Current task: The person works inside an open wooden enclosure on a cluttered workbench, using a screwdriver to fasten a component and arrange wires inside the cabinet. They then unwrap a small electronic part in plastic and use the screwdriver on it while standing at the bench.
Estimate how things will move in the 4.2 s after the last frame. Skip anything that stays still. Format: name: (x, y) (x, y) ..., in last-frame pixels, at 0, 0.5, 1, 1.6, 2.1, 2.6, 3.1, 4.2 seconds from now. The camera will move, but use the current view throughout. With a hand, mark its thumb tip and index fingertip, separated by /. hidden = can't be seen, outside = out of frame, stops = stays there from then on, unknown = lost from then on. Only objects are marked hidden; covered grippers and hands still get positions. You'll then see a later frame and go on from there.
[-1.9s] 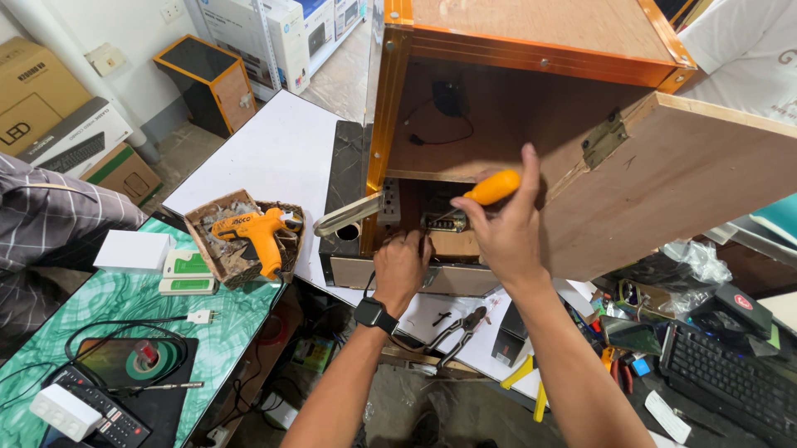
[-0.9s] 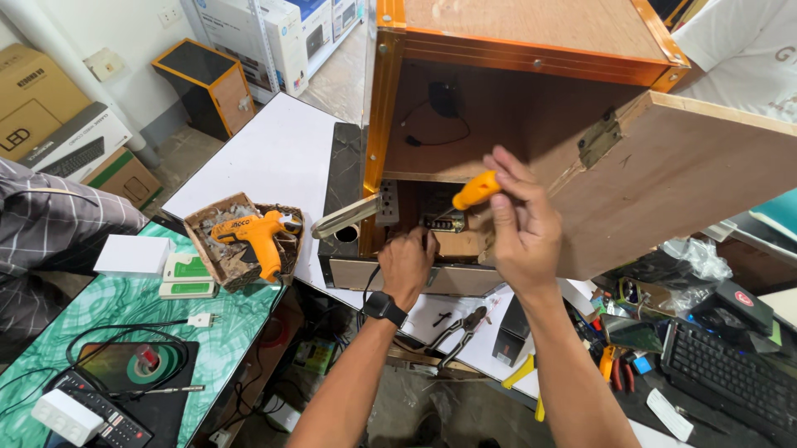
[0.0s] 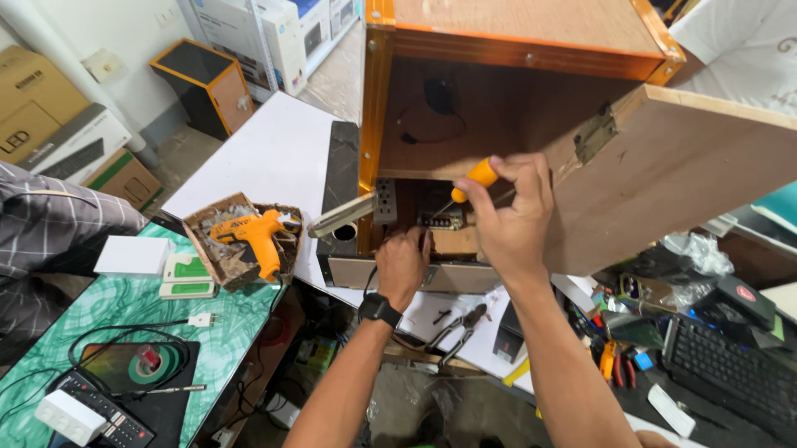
orange-handled screwdriver: (463, 190) (460, 190) (461, 193) (460, 189) (459, 187) (438, 181) (422, 182) (441, 193)
black power cord: (367, 284) (390, 233) (367, 281) (364, 287) (360, 282) (348, 279) (337, 280) (335, 282)
left hand: (428, 233)/(422, 236) (424, 257)/(428, 242) (441, 256)/(436, 253) (425, 255)/(424, 251) (425, 236)/(413, 238) (414, 232)/(402, 232) (393, 236)/(388, 227) (401, 235)/(391, 231)
right hand: (466, 179)/(496, 170) (476, 182)/(492, 173) (466, 176)/(490, 166) (477, 181)/(495, 174) (473, 184)/(490, 160) (442, 169)/(462, 151) (424, 172)/(444, 150) (442, 189)/(469, 154)

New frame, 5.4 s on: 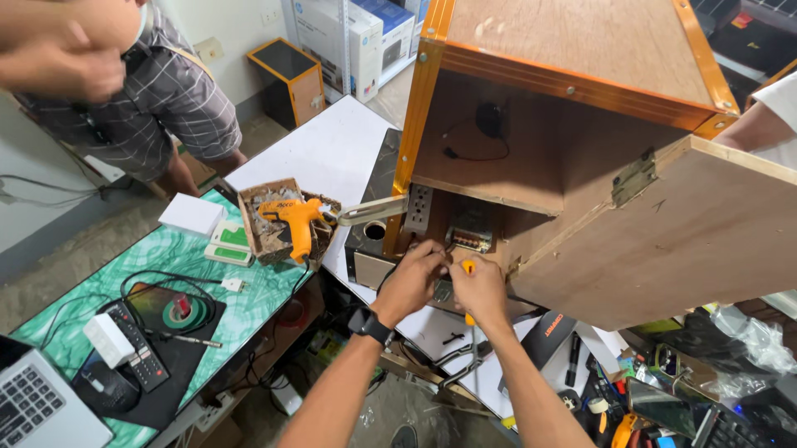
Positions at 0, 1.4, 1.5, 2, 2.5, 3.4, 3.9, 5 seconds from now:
orange-handled screwdriver: (471, 317) (470, 317) (466, 283) (476, 322) (486, 320) (466, 276) (498, 329) (495, 298)
left hand: (437, 273)/(445, 266) (428, 277)/(447, 262) (429, 275)/(446, 262) (433, 268)/(444, 253) (437, 260)/(447, 244) (424, 264)/(439, 254) (444, 259)/(445, 245) (441, 249)/(445, 235)
right hand: (455, 266)/(456, 271) (459, 270)/(459, 267) (455, 270)/(457, 268) (462, 267)/(465, 276) (474, 270)/(478, 273) (445, 256)/(446, 254) (473, 268)/(474, 272) (495, 293)/(508, 266)

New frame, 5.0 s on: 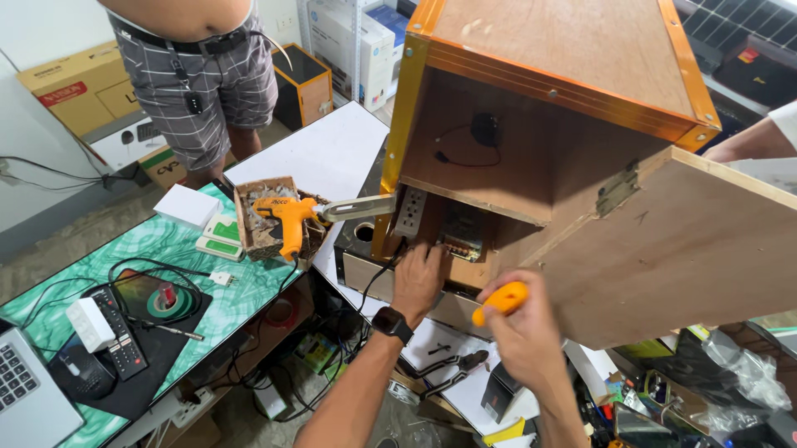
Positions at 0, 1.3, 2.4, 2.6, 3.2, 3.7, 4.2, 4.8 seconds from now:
orange-handled screwdriver: (487, 311) (494, 240) (483, 211) (474, 212) (481, 211) (482, 218) stops
left hand: (438, 260)/(443, 246) (454, 254)/(442, 264) (451, 256)/(443, 242) (449, 255)/(442, 240) (451, 258)/(440, 242) (442, 259)/(435, 234) (442, 268)/(439, 236) (440, 266)/(440, 235)
right hand: (487, 307)/(502, 280) (491, 235)/(532, 216) (492, 206)/(516, 196) (500, 205)/(512, 195) (485, 200)/(516, 189) (486, 208)/(511, 194) (483, 208)/(509, 192) (485, 201)/(513, 188)

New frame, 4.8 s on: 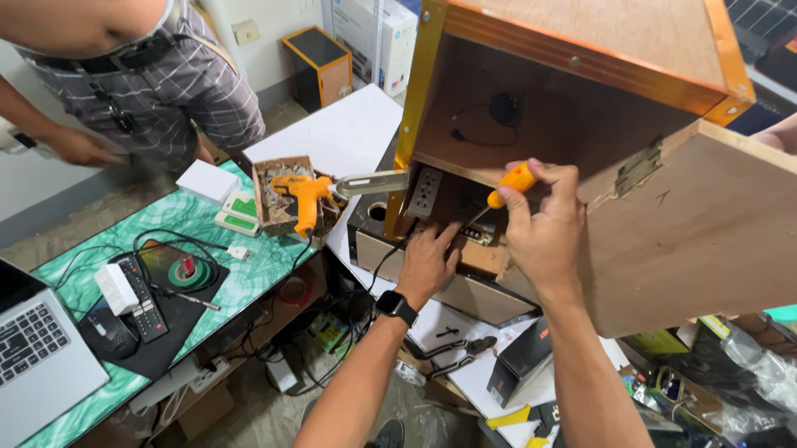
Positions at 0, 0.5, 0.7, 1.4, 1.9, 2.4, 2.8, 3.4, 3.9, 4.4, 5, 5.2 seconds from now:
orange-handled screwdriver: (499, 197) (503, 210) (521, 269) (388, 319) (296, 320) (281, 281) (278, 277) (242, 259) stops
red and black wire with connector: (494, 144) (494, 144) (494, 144) (494, 144) hidden hidden hidden (538, 175) (508, 279) (514, 225) (507, 219) (507, 221)
left hand: (456, 252)/(457, 221) (455, 244)/(458, 218) (455, 248)/(457, 221) (391, 324)/(406, 314) (337, 315)/(341, 315) (302, 265)/(280, 258) (303, 274)/(278, 264) (346, 279)/(334, 265) (472, 259)/(474, 244) (531, 66)/(550, 69) (492, 122)/(532, 123) (486, 123)/(534, 126)
right hand: (505, 185)/(535, 172) (495, 189)/(538, 156) (516, 241)/(556, 211) (395, 346)/(412, 338) (349, 352)/(363, 337) (435, 291)/(443, 288) (564, 196)/(566, 187) (590, 180)/(589, 174) (535, 263)/(540, 255) (533, 198)/(544, 186) (528, 188)/(534, 175) (531, 187)/(532, 175)

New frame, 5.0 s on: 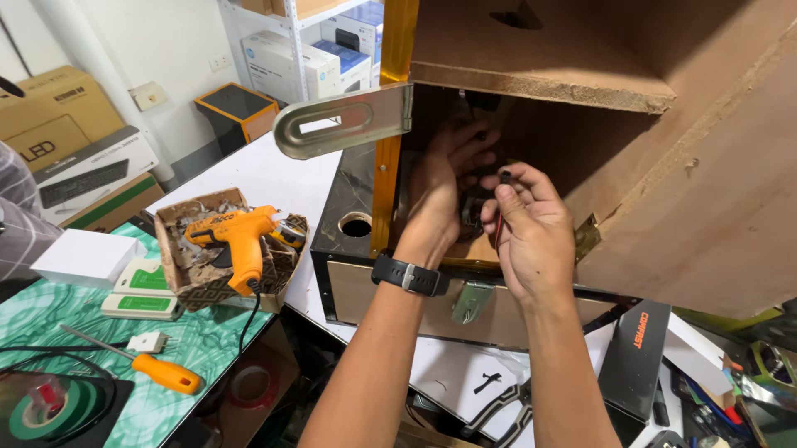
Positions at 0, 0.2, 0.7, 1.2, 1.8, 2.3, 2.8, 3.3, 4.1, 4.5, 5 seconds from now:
red and black wire with connector: (499, 218) (501, 222) (502, 226) (566, 263) (566, 271) (500, 240) (495, 227) (491, 198) hidden hidden (463, 271)
left hand: (443, 129)/(483, 123) (436, 132)/(486, 126) (434, 134)/(489, 131) (445, 145)/(491, 144) (456, 156)/(494, 159) (444, 166)/(488, 160) (442, 169)/(490, 168) (448, 174)/(488, 172) (456, 197)/(468, 191) (442, 211)/(457, 203) (462, 312)/(478, 306)
right hand: (504, 187)/(505, 171) (506, 184)/(503, 173) (504, 189)/(503, 178) (498, 172)/(506, 162) (500, 177)/(505, 167) (505, 180)/(496, 179) (496, 190)/(488, 196) (496, 191)/(493, 193) (478, 199)/(480, 207) (469, 207)/(473, 213) (469, 327)/(463, 312)

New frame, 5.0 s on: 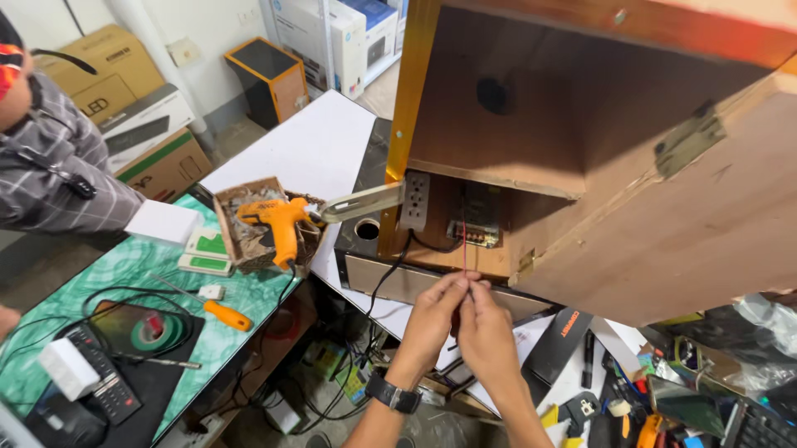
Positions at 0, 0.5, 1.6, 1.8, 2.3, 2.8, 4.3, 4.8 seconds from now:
wooden cabinet with orange trim: (529, 139) (529, 139) (529, 139) (529, 139) (541, 124) (543, 129) (537, 86) (505, 83)
red and black wire with connector: (464, 245) (443, 261) (469, 256) (475, 258) (462, 247) stops
left hand: (459, 280)/(474, 276) (430, 283)/(450, 285) (459, 281)/(470, 280) (477, 285)/(483, 290) (481, 287)/(461, 289) (504, 270)/(501, 273) (453, 199)/(383, 223) (363, 114)/(267, 81)
right hand: (463, 293)/(460, 280) (464, 341)/(454, 336) (498, 227)/(502, 211) (525, 125)/(533, 103) (398, 105)/(397, 80) (420, 115)/(417, 85) outside outside

